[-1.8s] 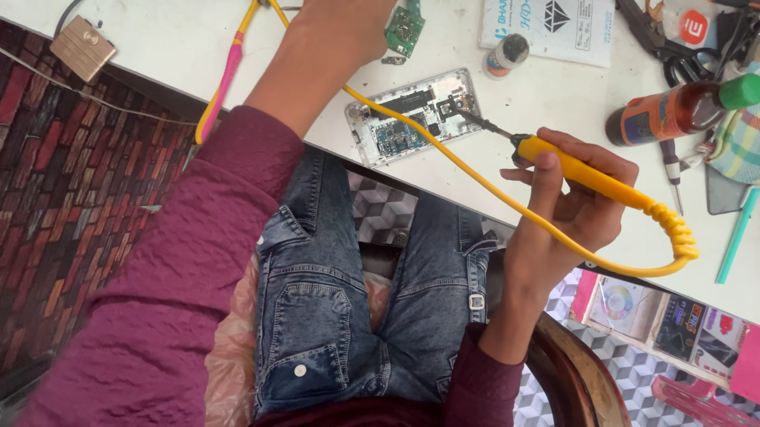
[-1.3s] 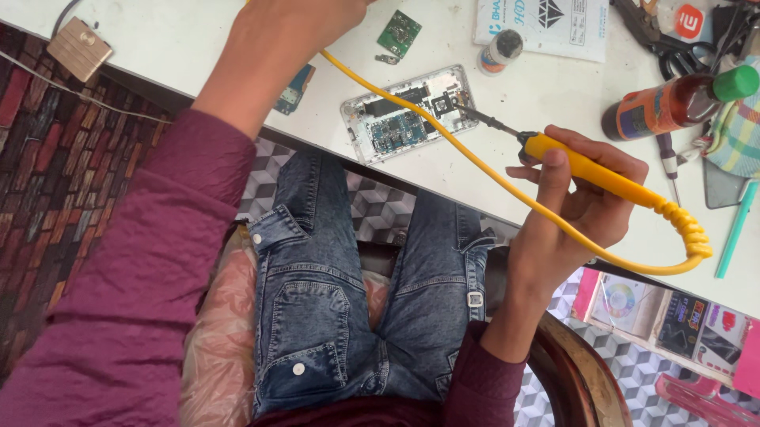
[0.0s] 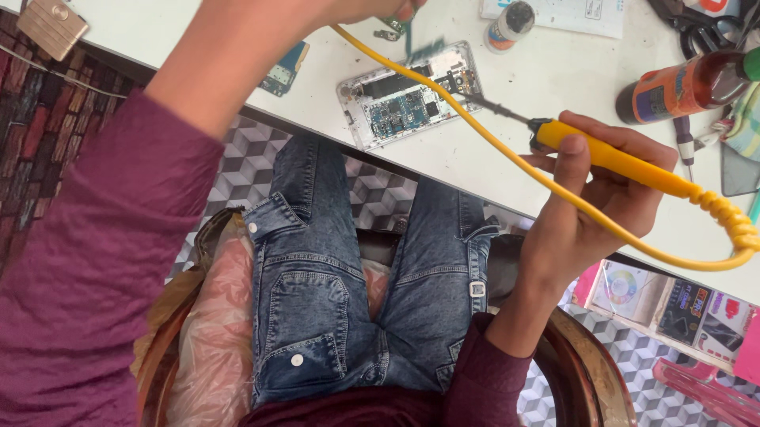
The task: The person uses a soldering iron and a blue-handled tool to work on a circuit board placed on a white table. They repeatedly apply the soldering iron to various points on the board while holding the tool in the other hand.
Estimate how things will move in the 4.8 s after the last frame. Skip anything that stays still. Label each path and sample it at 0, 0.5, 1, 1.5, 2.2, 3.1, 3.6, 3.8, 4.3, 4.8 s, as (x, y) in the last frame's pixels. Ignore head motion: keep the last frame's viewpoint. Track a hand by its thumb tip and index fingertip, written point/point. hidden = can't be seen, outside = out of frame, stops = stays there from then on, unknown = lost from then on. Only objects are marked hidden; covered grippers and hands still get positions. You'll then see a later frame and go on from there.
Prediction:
yellow soldering iron: (589, 149) (493, 154) (530, 150) (541, 147) (557, 148) (552, 152) (545, 152) (546, 151) (549, 148) (567, 151)
blue screwdriver with white cap: hidden hidden (299, 136) (364, 90) (405, 54) (341, 112) (347, 127) (340, 133) (337, 140) (324, 143)
teal L-shaped phone circuit board: hidden hidden (325, 170) (388, 87) (422, 83) (387, 100) (385, 96) (381, 97) (384, 98) (374, 100)
right hand: (577, 129)/(597, 135) (473, 139)/(492, 140) (512, 128)/(529, 133) (527, 127)/(543, 137) (545, 129)/(560, 139) (536, 133)/(553, 140) (530, 131)/(548, 142) (530, 131)/(549, 142) (532, 132)/(545, 139) (556, 135)/(573, 137)

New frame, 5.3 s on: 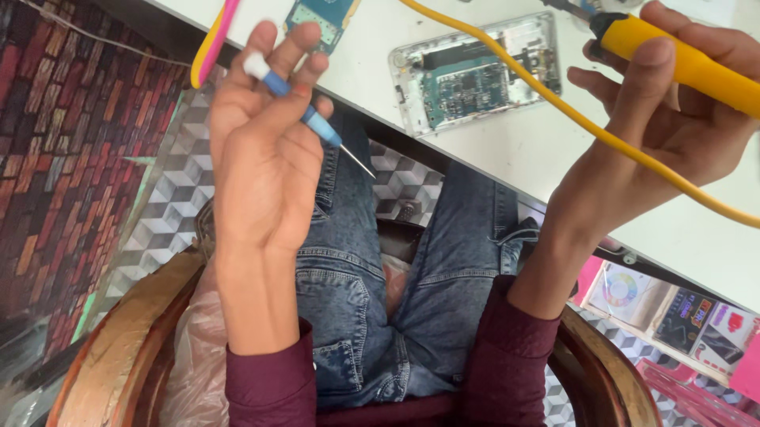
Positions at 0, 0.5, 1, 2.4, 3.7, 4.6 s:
yellow soldering iron: (674, 61) (697, 25) (700, 92) (610, 141) (606, 147) (607, 151)
blue screwdriver with white cap: (303, 110) (317, 63) (330, 62) (384, 86) (397, 91) (379, 79)
left hand: (293, 82)/(274, 29) (323, 73)/(297, 55) (320, 65)/(310, 46) (385, 85)/(399, 80) (396, 87)/(412, 85) (393, 77)/(407, 76)
right hand: (664, 46)/(684, 43) (742, 141)/(714, 109) (707, 116)/(712, 84) (649, 140)/(636, 126) (625, 137)/(634, 137) (626, 132)/(644, 141)

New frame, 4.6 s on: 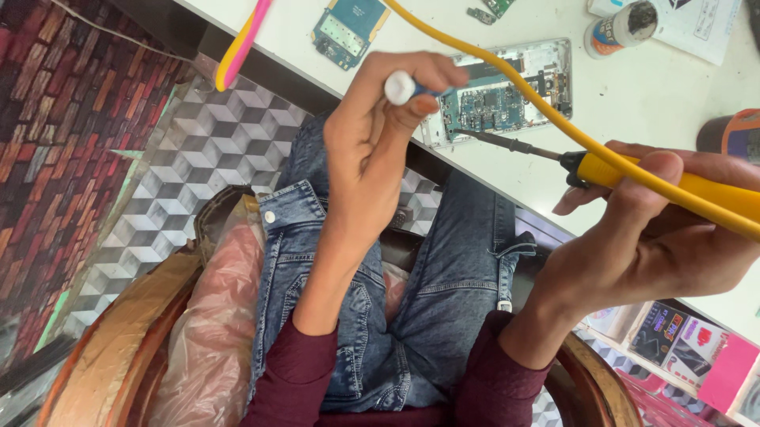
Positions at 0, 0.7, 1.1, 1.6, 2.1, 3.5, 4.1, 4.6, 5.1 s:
yellow soldering iron: (641, 180) (648, 172) (643, 170) (641, 170) (631, 173) (655, 168) (661, 169) (649, 173) (632, 174)
blue screwdriver with white cap: (418, 93) (460, 47) (463, 51) (465, 50) (480, 40) (449, 36) (456, 39) (460, 47) (467, 49)
left hand: (432, 91)/(447, 91) (460, 52)/(469, 58) (463, 51)/(475, 40) (463, 53)/(481, 30) (483, 37)/(499, 36) (461, 41)/(475, 53) (456, 47)/(471, 40) (459, 42)/(472, 21) (458, 53)/(474, 40)
right hand: (665, 166)/(677, 174) (672, 165)/(680, 161) (672, 163)/(679, 162) (668, 167)/(669, 157) (657, 161)/(637, 148) (630, 171)/(663, 158) (633, 173)/(668, 163) (659, 181)/(642, 161) (641, 181)/(629, 159)

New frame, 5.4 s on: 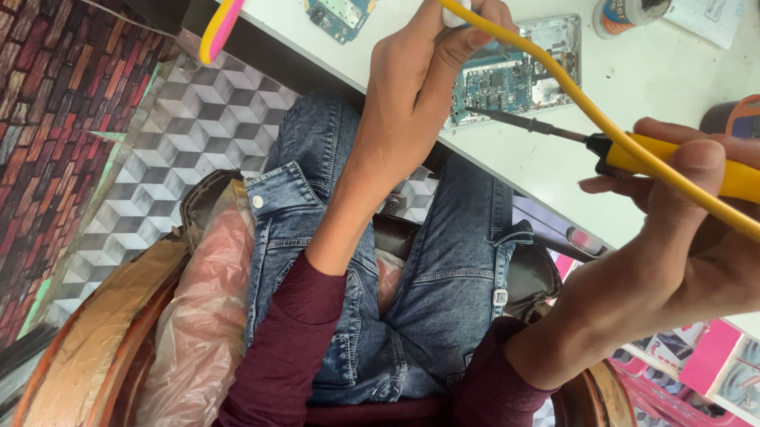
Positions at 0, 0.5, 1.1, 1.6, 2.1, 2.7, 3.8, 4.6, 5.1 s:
yellow soldering iron: (671, 161) (665, 156) (670, 152) (666, 152) (678, 154) outside (748, 132) (679, 170) (670, 171)
blue screwdriver with white cap: (477, 30) (479, 29) (474, 31) (476, 31) (478, 26) (470, 16) stops
left hand: (479, 28)/(493, 18) (476, 35)/(486, 5) (474, 24)/(486, 14) (477, 25)/(488, 19) (478, 23)/(490, 21) (470, 13)/(492, 8) (472, 33)/outside (473, 21)/(492, 14) (481, 21)/(496, 27)
right hand: (688, 172)/(662, 149) (673, 161)/(667, 146) (666, 154)/(679, 143) (660, 158)/(678, 144) (665, 151)/(656, 138) outside outside/(757, 138) (713, 166)/(685, 156) (707, 153)/(699, 156)

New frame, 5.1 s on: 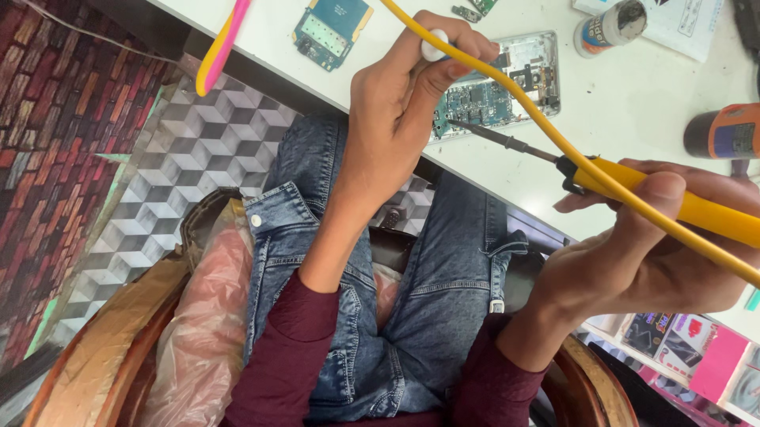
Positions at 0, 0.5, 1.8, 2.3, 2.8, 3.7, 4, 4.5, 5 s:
yellow soldering iron: (641, 190) (636, 192) (670, 182) (675, 176) (661, 170) (662, 179) (653, 179) stops
blue screwdriver with white cap: (449, 52) (453, 53) (463, 49) (471, 47) (464, 46) (471, 28) (471, 13) (460, 17) (458, 17)
left hand: (457, 53)/(473, 57) (458, 54)/(470, 61) (462, 43)/(470, 54) (465, 34)/(476, 42) (467, 31)/(471, 39) (474, 11)/(484, 16) outside/(480, 6) outside/(466, 4) outside/(460, 4)
right hand: (673, 174)/(669, 175) (660, 174)/(668, 185) (654, 159)/(653, 172) (655, 150)/(650, 162) (652, 155)/(641, 155) (650, 159)/(641, 158) (635, 163)/(631, 157) (644, 156)/(637, 151) (640, 157)/(638, 152)

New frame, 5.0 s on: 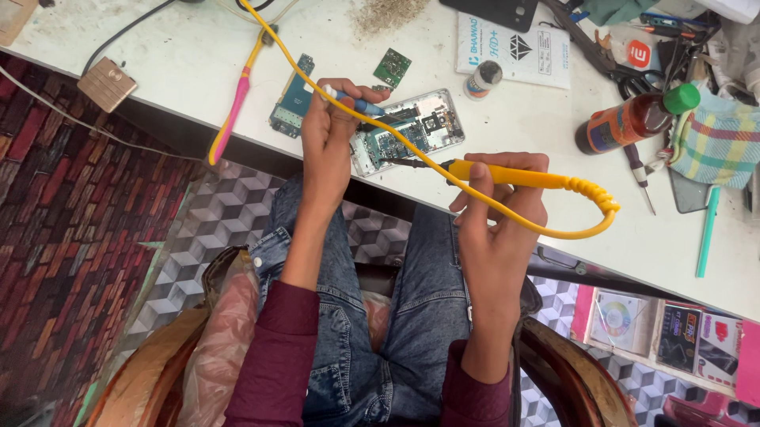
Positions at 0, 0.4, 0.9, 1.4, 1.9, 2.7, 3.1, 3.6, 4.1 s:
blue screwdriver with white cap: (356, 103) (356, 102) (367, 103) (384, 72) (386, 78) (392, 78) (390, 77) (387, 80) (383, 77)
left hand: (346, 92)/(359, 96) (346, 93)/(357, 98) (367, 95)/(378, 101) (389, 58)/(400, 72) (395, 71)/(369, 36) (398, 83)/(380, 42) (392, 86)/(376, 45) (387, 90)/(373, 49) (384, 86)/(367, 46)
right hand: (478, 164)/(484, 162) (478, 164)/(484, 162) (473, 165)/(483, 164) (466, 165)/(475, 162) (465, 166)/(476, 164) (466, 165)/(478, 163) (467, 165)/(479, 162) (472, 177)/(482, 162) (469, 186)/(480, 169)

